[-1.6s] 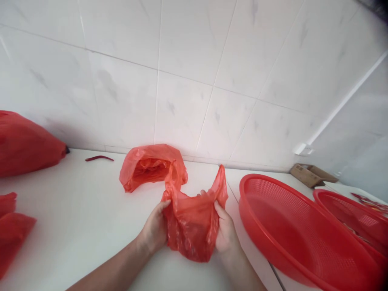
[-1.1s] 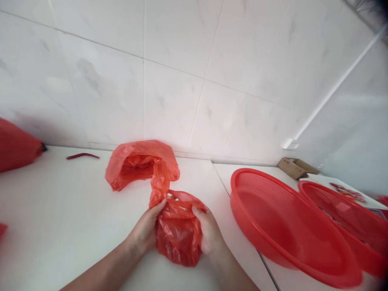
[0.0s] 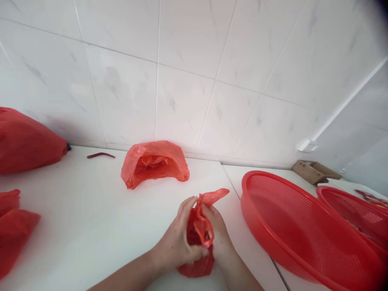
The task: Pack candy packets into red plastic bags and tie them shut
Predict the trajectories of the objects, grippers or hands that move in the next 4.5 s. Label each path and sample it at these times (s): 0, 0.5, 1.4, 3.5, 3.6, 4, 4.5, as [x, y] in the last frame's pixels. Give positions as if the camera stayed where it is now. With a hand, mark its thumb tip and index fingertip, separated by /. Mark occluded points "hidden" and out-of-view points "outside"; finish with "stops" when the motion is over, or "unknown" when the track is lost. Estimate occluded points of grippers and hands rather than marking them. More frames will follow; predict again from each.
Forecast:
red plastic bag: [199, 241] [191, 244] [195, 253] [157, 233] [107, 212] [56, 214] [60, 209]
left hand: [205, 244]/[197, 199] [186, 200]/[190, 224] [193, 224]/[198, 222] [158, 230]/[159, 235] [93, 217]/[108, 211] [46, 247]/[55, 233] [148, 195]/[153, 185]
right hand: [201, 204]/[197, 210] [218, 202]/[191, 212] [197, 219]/[195, 215] [214, 201]/[212, 202] [213, 203]/[211, 202] [211, 203]/[210, 203] [195, 216]/[192, 214]

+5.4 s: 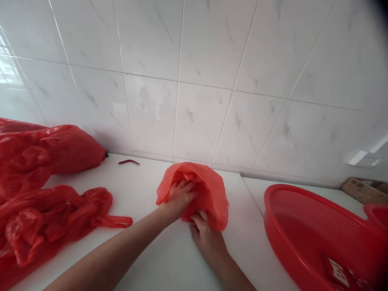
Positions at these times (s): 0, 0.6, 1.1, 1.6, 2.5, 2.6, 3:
red plastic bag: hidden [201, 215] [210, 235] [198, 222] [207, 235] stops
stack of red plastic bags: [194, 190] [176, 166] [172, 176] stops
left hand: [192, 198]/[197, 198] [182, 183]/[186, 176] [185, 212]/[181, 216] [177, 209]/[175, 211] [175, 204]/[175, 203] [176, 205]/[175, 204] [175, 204]/[169, 207]
right hand: [196, 226]/[188, 221] [236, 265]/[233, 270] [239, 260]/[243, 241] [234, 247]/[229, 247] [217, 251]/[216, 241] [218, 251]/[220, 236] [219, 255]/[219, 238]

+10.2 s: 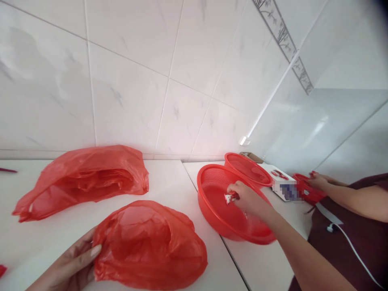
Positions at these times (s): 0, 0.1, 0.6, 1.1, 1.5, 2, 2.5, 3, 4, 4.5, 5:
red plastic bag: hidden hidden hidden [144, 246] [146, 244] [150, 244] [145, 248] [155, 243] [154, 243] [154, 243] [153, 247]
handful of candy packets: [232, 196] [236, 199] [211, 234] [153, 238] [156, 237] [156, 237] [155, 226] [157, 229] stops
red plastic colander: [233, 206] [233, 206] [233, 206] [233, 206] [233, 206] [233, 206] [233, 206] [233, 206] [248, 215] [251, 217] [251, 217]
right hand: [239, 201]/[233, 200] [243, 201]/[235, 200] [223, 232]/[208, 229] [161, 231]/[148, 220] [176, 257]/[168, 258] [189, 242]/[176, 227] [170, 236]/[167, 215] [209, 222]/[207, 223] [227, 249]/[222, 237] [226, 210]/[225, 218] unknown

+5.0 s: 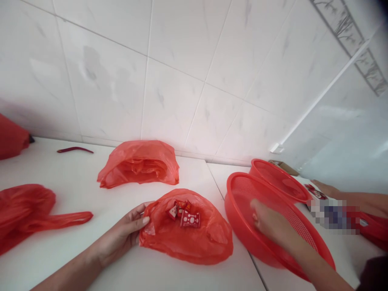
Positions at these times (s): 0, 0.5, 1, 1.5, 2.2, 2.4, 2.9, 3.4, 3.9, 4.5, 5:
red plastic bag: [187, 228] [178, 234] [192, 235] [201, 235] [213, 225] [197, 230] [208, 247] [199, 243] [191, 226] [177, 215] [183, 213]
left hand: [152, 217]/[160, 205] [150, 219]/[158, 206] [151, 214]/[157, 201] [173, 185]/[172, 180] [152, 143]/[166, 129] [128, 153]/[143, 143] [145, 149]/[154, 132] [218, 172]/[228, 152] [181, 174]/[189, 178] [181, 178]/[178, 183] [176, 246]/[174, 265]

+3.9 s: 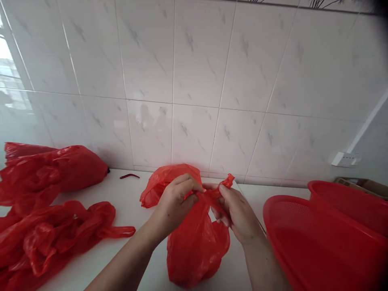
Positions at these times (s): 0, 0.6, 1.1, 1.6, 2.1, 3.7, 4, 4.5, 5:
red plastic bag: [197, 242] [164, 216] [193, 229] [197, 245] [190, 254] [84, 223] stops
red plastic bag: hidden hidden hidden hidden hidden hidden [187, 217] [242, 210] [239, 206]
stack of red plastic bags: [165, 181] [165, 181] [165, 181] [165, 181] [165, 181] [176, 187] [177, 189] [191, 193] [185, 190]
left hand: [197, 194]/[204, 198] [196, 197]/[193, 202] [193, 269]/[189, 289] outside [203, 281]/[215, 243] [180, 190]/[183, 182] [185, 188]/[185, 180] [183, 190]/[186, 181] unknown
right hand: [218, 186]/[203, 190] [203, 201]/[197, 193] [217, 198]/[210, 193] [212, 210]/[206, 208] [211, 208]/[209, 205] [186, 205]/[181, 204] [200, 231]/[201, 238] [282, 232]/[283, 240] [260, 233]/[259, 238]

